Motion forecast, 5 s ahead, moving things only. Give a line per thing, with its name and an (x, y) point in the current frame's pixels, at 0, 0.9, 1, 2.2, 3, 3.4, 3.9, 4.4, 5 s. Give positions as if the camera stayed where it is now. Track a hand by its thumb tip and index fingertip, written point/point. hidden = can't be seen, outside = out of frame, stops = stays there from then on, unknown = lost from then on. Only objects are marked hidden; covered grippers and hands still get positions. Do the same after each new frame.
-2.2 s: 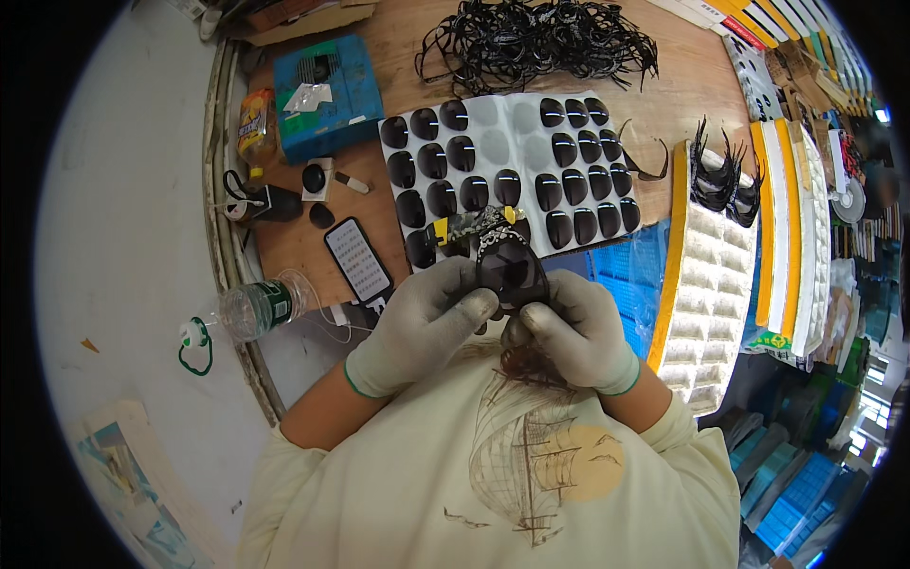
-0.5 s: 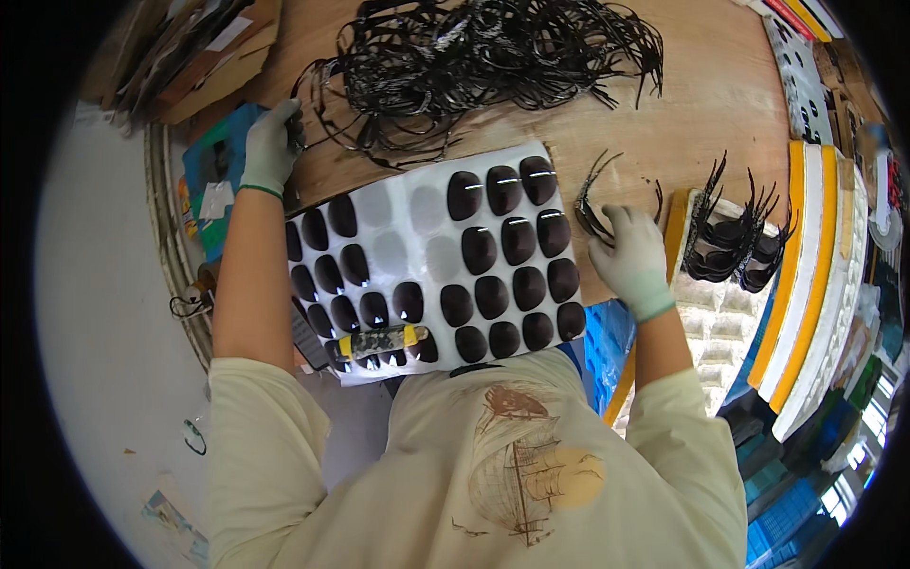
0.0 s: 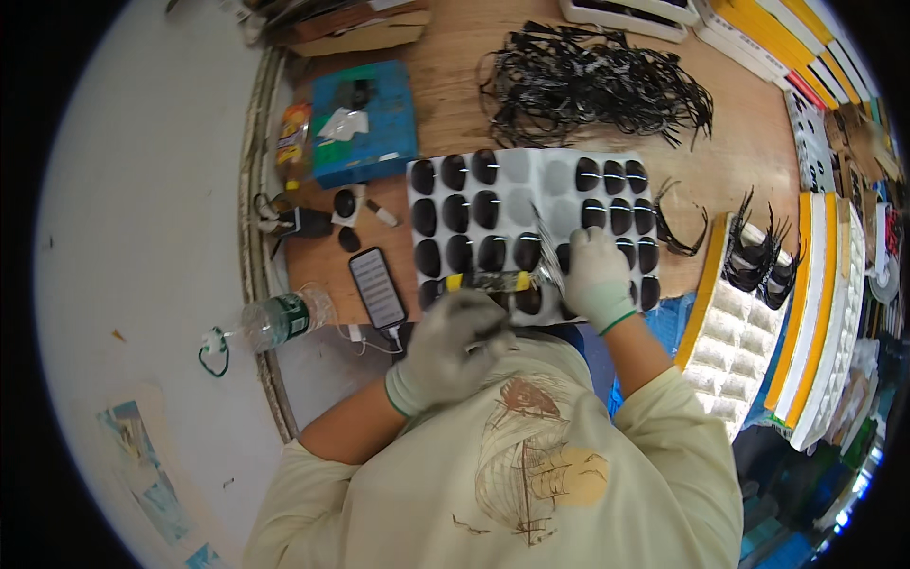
black sunglasses with patterned arms: (512, 313) (550, 356) (558, 355) (541, 390) (631, 336) (619, 302) (535, 338) (486, 354) (520, 360)
dark sunglass lens: (566, 257) (545, 373) (555, 370) (525, 404) hidden hidden hidden hidden hidden
dark sunglass lens: (528, 252) (528, 252) (528, 252) (528, 252) (522, 247) (605, 297) (534, 336) (487, 357) hidden
left hand: (509, 334)/(496, 310) (522, 390)/(526, 372) (530, 387)/(532, 370) (516, 429)/(523, 386) (525, 259)/(502, 233) (592, 290)/(585, 286) (514, 338)/(523, 321) (468, 371)/(463, 356) (501, 390)/(523, 355)
right hand: (569, 269)/(579, 250) (575, 363)/(547, 352) (581, 360)/(554, 351) (535, 415)/(527, 405) (631, 369)/(633, 305) (627, 333)/(621, 312) (559, 365)/(538, 363) (499, 382)/(494, 380) (530, 424)/(521, 373)

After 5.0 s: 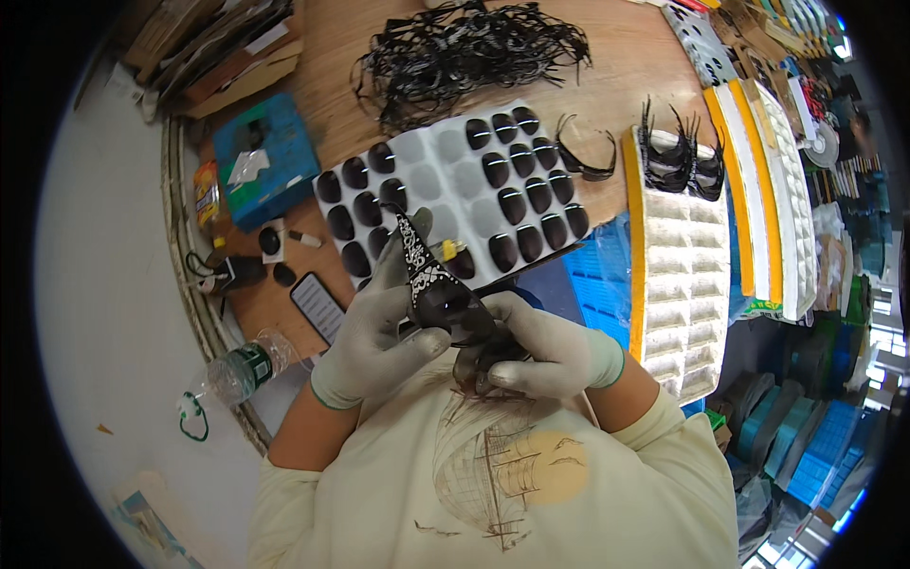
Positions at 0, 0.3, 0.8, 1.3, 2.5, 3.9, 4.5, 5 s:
black sunglasses with patterned arms: (455, 310) (540, 227) (552, 181) (551, 179) (551, 175) (642, 223) (654, 215) (673, 182)
left hand: (447, 344)/(457, 305) (509, 279)/(510, 236) (530, 268)/(517, 248) (551, 269)/(538, 246) (565, 275)/(553, 252) (570, 270)/(560, 250) (559, 290)/(547, 264) (512, 315)/(500, 312)
right hand: (492, 370)/(463, 323) (570, 238)/(562, 205) (560, 173)/(559, 166) (554, 177)/(549, 145) (552, 172)/(552, 144) (643, 225)/(650, 204) (637, 217)/(645, 208) (628, 186)/(625, 179)

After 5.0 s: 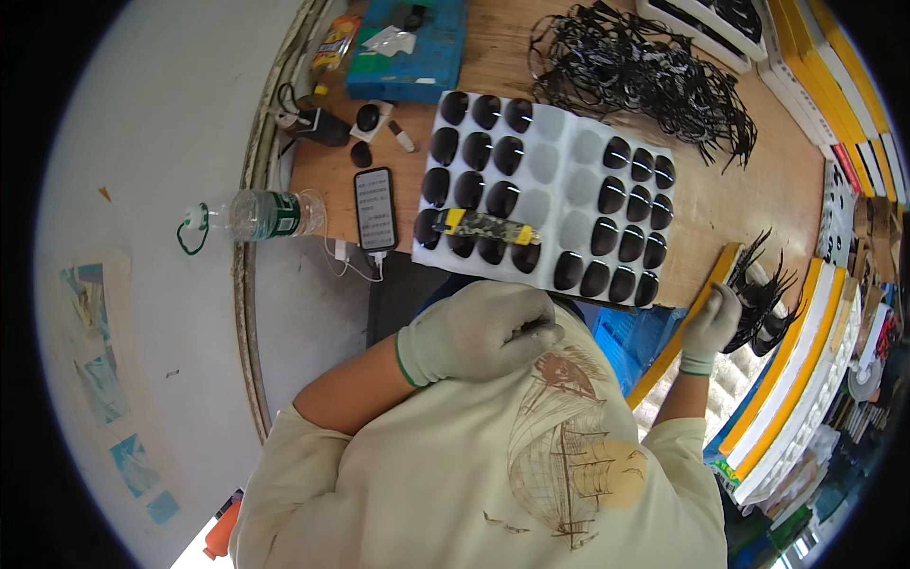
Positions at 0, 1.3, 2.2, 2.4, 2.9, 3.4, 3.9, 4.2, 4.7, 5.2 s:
black sunglasses with patterned arms: (739, 316) (725, 334) stops
black sunglasses with patterned arms: hidden (544, 32) (525, 230) (479, 251) (492, 316) (585, 260) (531, 290) (476, 316) (490, 343) (650, 286)
dark sunglass lens: (664, 172) (664, 172) (549, 238) (479, 265) (476, 323) (591, 265) (520, 294) (441, 318) hidden hidden
left hand: (548, 338)/(538, 326) (543, 43)/(524, 32) (496, 265)/(497, 250) (462, 287)/(475, 273) (458, 343)/(480, 314) (563, 288)/(561, 277) (497, 328)/(502, 286) (454, 355)/(459, 308) (466, 364)/(469, 326) (513, 112)/(498, 93)
right hand: (708, 294)/(709, 285) (674, 184)/(685, 193) (552, 272)/(580, 219) (513, 290)/(522, 252) (524, 320)/(497, 315) (611, 255)/(582, 268) (536, 320)/(532, 315) (470, 341)/(465, 336) (480, 359)/(500, 319) (629, 321)/(643, 269)

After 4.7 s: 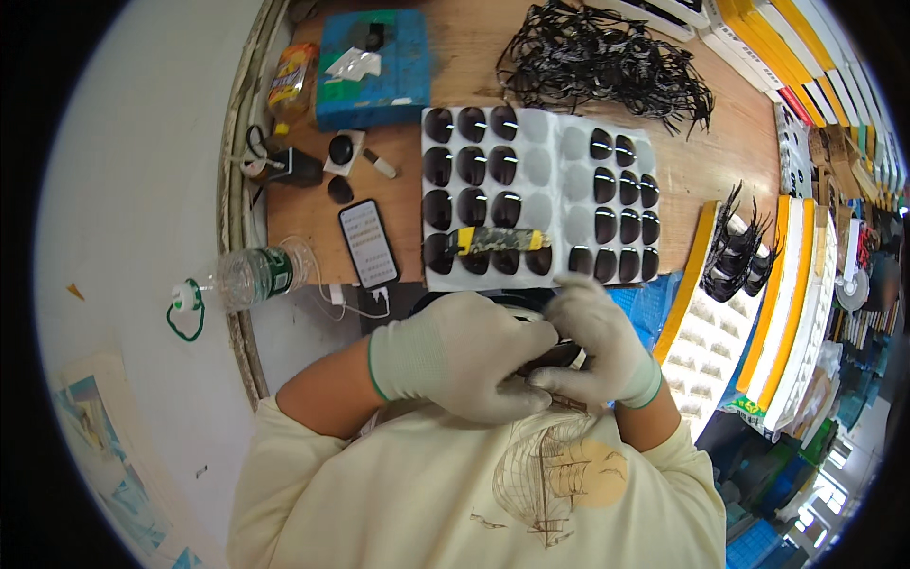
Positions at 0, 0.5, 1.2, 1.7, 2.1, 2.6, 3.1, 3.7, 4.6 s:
black sunglasses with patterned arms: (552, 353) (661, 266) (569, 278) (537, 315) (525, 283) (545, 288) (651, 225) (677, 224) (677, 224)
black sunglasses with patterned arms: hidden hidden hidden hidden hidden hidden hidden (538, 84) (491, 266)
dark sunglass lens: (503, 124) (491, 118) (565, 276) (538, 318) (525, 281) (544, 284) hidden hidden hidden
dark sunglass lens: (624, 149) (624, 149) (624, 149) (624, 149) (624, 149) (624, 149) (624, 149) (624, 151) (553, 284)
left hand: (533, 378)/(525, 342) (496, 119)/(475, 103) (551, 279)/(565, 264) (515, 323)/(512, 306) (509, 302)/(510, 304) (526, 306)/(515, 312) (566, 154)/(564, 146) (525, 78)/(532, 82) (489, 314)/(498, 270)
right hand: (541, 370)/(553, 327) (654, 298)/(656, 249) (589, 314)/(567, 310) (543, 349)/(538, 341) (537, 307)/(522, 316) (539, 323)/(543, 303) (656, 267)/(648, 237) (628, 180)/(630, 156) (583, 285)/(588, 259)

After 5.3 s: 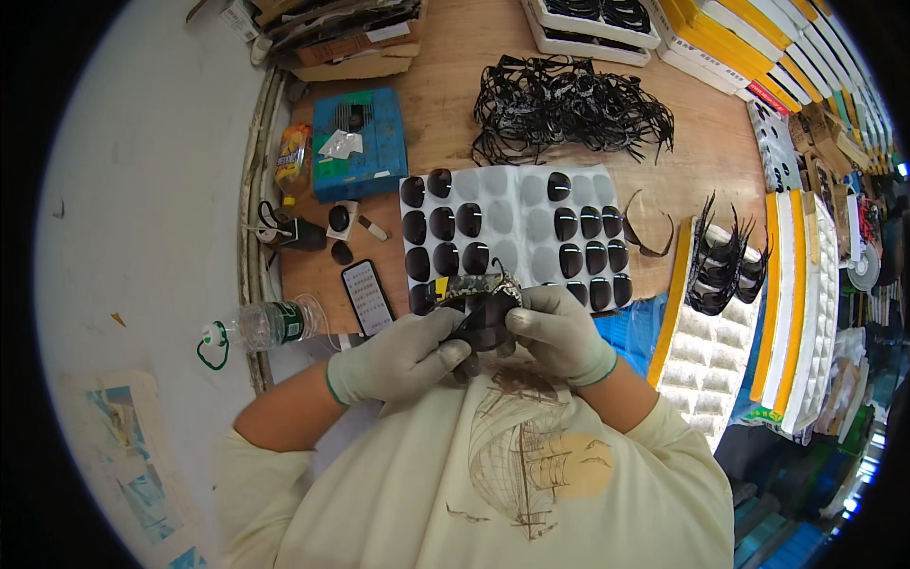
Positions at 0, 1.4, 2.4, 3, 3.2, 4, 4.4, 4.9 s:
black sunglasses with patterned arms: (483, 316) (452, 355) (597, 276) (536, 272) (486, 313) (474, 326) (521, 302) (642, 249)
dark sunglass lens: (488, 321) (448, 359) hidden hidden hidden hidden hidden hidden
dark sunglass lens: (439, 182) (439, 182) (437, 181) (526, 283) (489, 312) (481, 322) (517, 302) hidden
left hand: (466, 348)/(473, 334) (434, 390)/(444, 355) (436, 185)/(421, 170) (507, 279)/(510, 272) (465, 307)/(484, 296) (459, 348)/(475, 336) (511, 330)/(528, 301) (468, 102)/(466, 103)
right hand: (515, 311)/(496, 327) (464, 384)/(462, 376) (607, 306)/(588, 259) (540, 310)/(534, 294) (511, 341)/(496, 339) (488, 359)/(488, 358) (515, 343)/(518, 320) (635, 254)/(633, 249)

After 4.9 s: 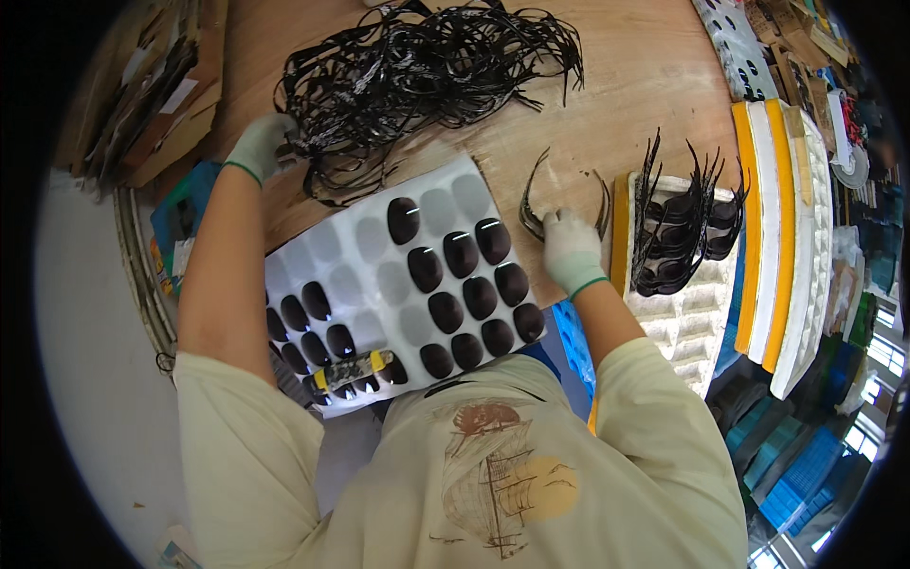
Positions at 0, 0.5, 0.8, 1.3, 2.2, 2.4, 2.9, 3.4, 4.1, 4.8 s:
black sunglasses with patterned arms: (301, 139) (213, 196) (338, 401) (318, 452) (346, 500) (347, 487) (341, 478) (342, 481) (328, 498) (351, 476)
dark sunglass lens: (402, 220) (402, 220) (394, 231) (329, 462) (342, 509) (343, 494) (338, 485) (338, 489) (324, 507) hidden
left hand: (287, 126)/(288, 124) (237, 201)/(225, 187) (331, 441)/(336, 421) (318, 482)/(330, 461) (332, 520)/(346, 503) (332, 508)/(347, 491) (326, 495)/(342, 481) (332, 502)/(337, 493) (330, 521)/(325, 507) (352, 502)/(345, 474)
right hand: (555, 234)/(553, 225) (448, 238)/(450, 203) (408, 242)/(413, 216) (347, 464)/(338, 432) (364, 513)/(342, 493) (364, 494)/(350, 481) (353, 484)/(352, 479) (353, 480)/(363, 484) (341, 515)/(348, 506) (358, 491)/(341, 453)

